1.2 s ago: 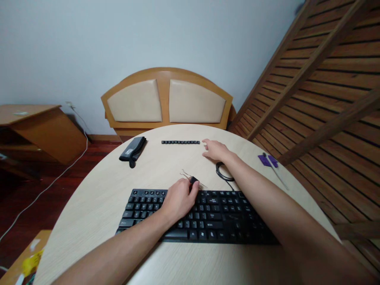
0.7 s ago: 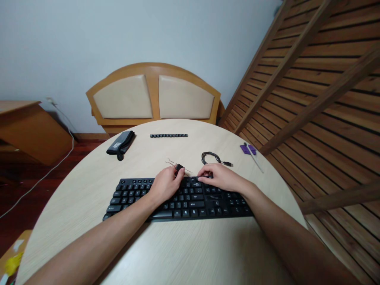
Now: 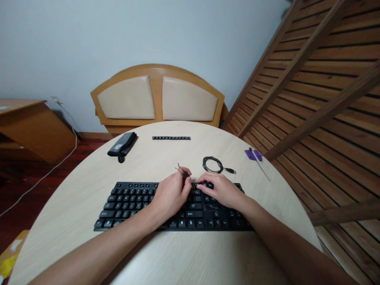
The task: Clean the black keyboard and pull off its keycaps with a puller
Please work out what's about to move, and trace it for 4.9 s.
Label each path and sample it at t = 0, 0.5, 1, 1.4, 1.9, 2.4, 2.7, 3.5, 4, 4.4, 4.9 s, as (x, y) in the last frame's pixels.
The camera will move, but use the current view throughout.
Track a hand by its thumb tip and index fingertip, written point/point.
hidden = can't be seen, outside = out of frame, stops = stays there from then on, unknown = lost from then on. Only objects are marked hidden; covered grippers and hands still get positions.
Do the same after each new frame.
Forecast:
black keycap: hidden hidden hidden (194, 186) (198, 180) (199, 178) (198, 173) (195, 138) stops
left hand: (188, 177)/(189, 175) (184, 177)/(182, 171) (188, 177)/(189, 178) (187, 177)/(189, 179) (184, 173)/(186, 172) stops
right hand: (198, 186)/(196, 185) (197, 186)/(195, 186) (197, 187)/(194, 185) (197, 187)/(194, 185) (200, 182)/(197, 180) (201, 179)/(198, 177) (200, 175)/(197, 172) (196, 138)/(195, 138) (194, 138)/(192, 138) (193, 138)/(192, 137) (194, 140)/(197, 131)

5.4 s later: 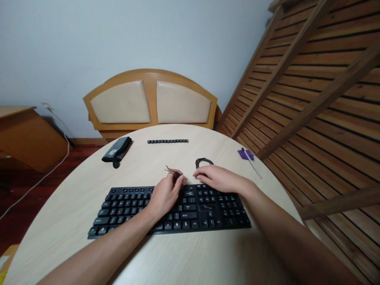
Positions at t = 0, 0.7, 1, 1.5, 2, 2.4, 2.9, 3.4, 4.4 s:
left hand: (181, 176)/(182, 176) (183, 178)/(181, 180) (185, 181)/(184, 182) (184, 182)/(185, 182) (182, 179)/(184, 181) (183, 181)/(185, 181) (185, 182)/(185, 192) (184, 182)/(186, 190) (183, 180)/(186, 183)
right hand: (197, 177)/(192, 178) (194, 184)/(193, 188) (195, 186)/(192, 187) (194, 189)/(191, 187) stops

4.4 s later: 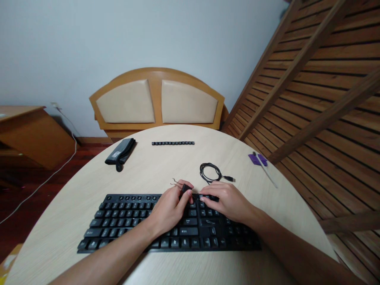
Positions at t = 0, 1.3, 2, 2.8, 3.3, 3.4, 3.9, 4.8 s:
black keycap: hidden hidden (196, 196) (200, 192) (207, 158) (206, 151) (199, 142) (197, 142)
left hand: (190, 189)/(193, 191) (190, 188)/(192, 190) (190, 188)/(188, 199) (188, 183)/(192, 192) (190, 186)/(190, 197) stops
right hand: (202, 198)/(198, 197) (202, 198)/(198, 197) (200, 199)/(197, 195) (202, 193)/(198, 191) (206, 160)/(205, 157) (205, 153)/(205, 151) (199, 143)/(198, 142) (198, 147)/(199, 137)

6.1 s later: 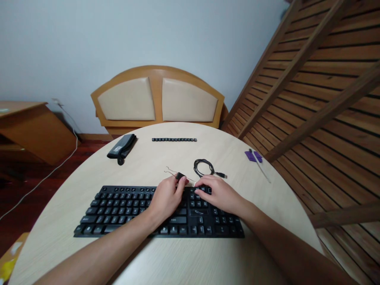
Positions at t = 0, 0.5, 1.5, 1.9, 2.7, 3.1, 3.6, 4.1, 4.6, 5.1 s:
black keycap: hidden hidden hidden (194, 190) (205, 172) (208, 158) (203, 143) (199, 140) stops
left hand: (186, 177)/(188, 185) (186, 178)/(187, 190) (189, 182)/(191, 184) (189, 180)/(192, 184) (186, 176)/(189, 177) (188, 178)/(190, 179) stops
right hand: (196, 191)/(195, 189) (199, 191)/(197, 188) (197, 192)/(196, 190) (197, 192)/(196, 191) (205, 175)/(203, 171) (208, 160)/(207, 158) (202, 144)/(202, 143) (200, 142)/(200, 140) (200, 143)/(199, 137) (201, 170)/(199, 171)

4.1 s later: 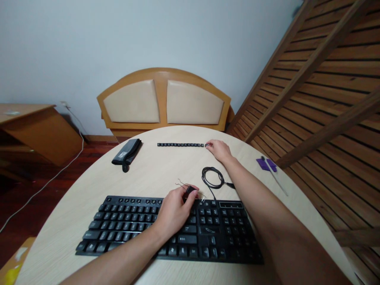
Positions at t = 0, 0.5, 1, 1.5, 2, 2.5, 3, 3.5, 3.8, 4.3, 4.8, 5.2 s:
black keyboard: (169, 227) (169, 227) (169, 227) (169, 227) (160, 229) stops
black keycap: hidden hidden hidden hidden hidden hidden hidden hidden hidden (205, 204) (209, 195) (225, 175)
left hand: (196, 190)/(199, 193) (196, 190)/(199, 193) (196, 190)/(197, 191) (197, 193)/(198, 193) (194, 192)/(194, 186) (199, 197)/(196, 193) (197, 196)/(192, 204) (198, 195)/(193, 208) (198, 196)/(193, 207) (198, 195)/(194, 209) (194, 190)/(191, 205) (195, 192)/(189, 205)
right hand: (207, 147)/(206, 145) (207, 148)/(206, 142) (210, 180)/(208, 181) (214, 204)/(209, 202) (209, 206)/(203, 202) (209, 206)/(204, 203) (209, 206)/(205, 202) (207, 207)/(204, 203) (207, 207)/(204, 203) (207, 206)/(205, 204) (211, 197)/(207, 193) (224, 176)/(222, 174)

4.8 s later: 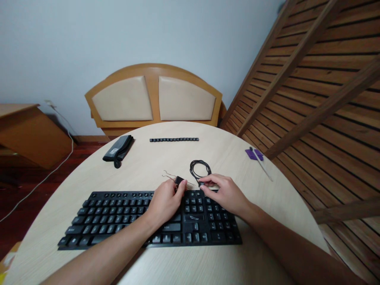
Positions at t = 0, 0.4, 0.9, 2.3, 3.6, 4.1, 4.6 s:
black keyboard: (153, 218) (153, 218) (153, 218) (153, 218) (153, 218) (159, 216) (202, 201)
wire keycap puller with black handle: (179, 180) (181, 181) (181, 182) (182, 183) (179, 180) (180, 180) (174, 174)
black keycap: (200, 184) (215, 166) (211, 151) (202, 139) stops
left hand: (186, 180)/(183, 195) (187, 182)/(182, 195) (187, 182)/(183, 194) (187, 182)/(181, 195) (186, 180)/(183, 192) (188, 179)/(184, 195) (182, 172)/(178, 186)
right hand: (202, 186)/(199, 183) (215, 167)/(213, 165) (212, 153)/(210, 151) (202, 141)/(200, 138) (200, 185)/(200, 183) (207, 192)/(204, 192) (235, 178)/(232, 178)

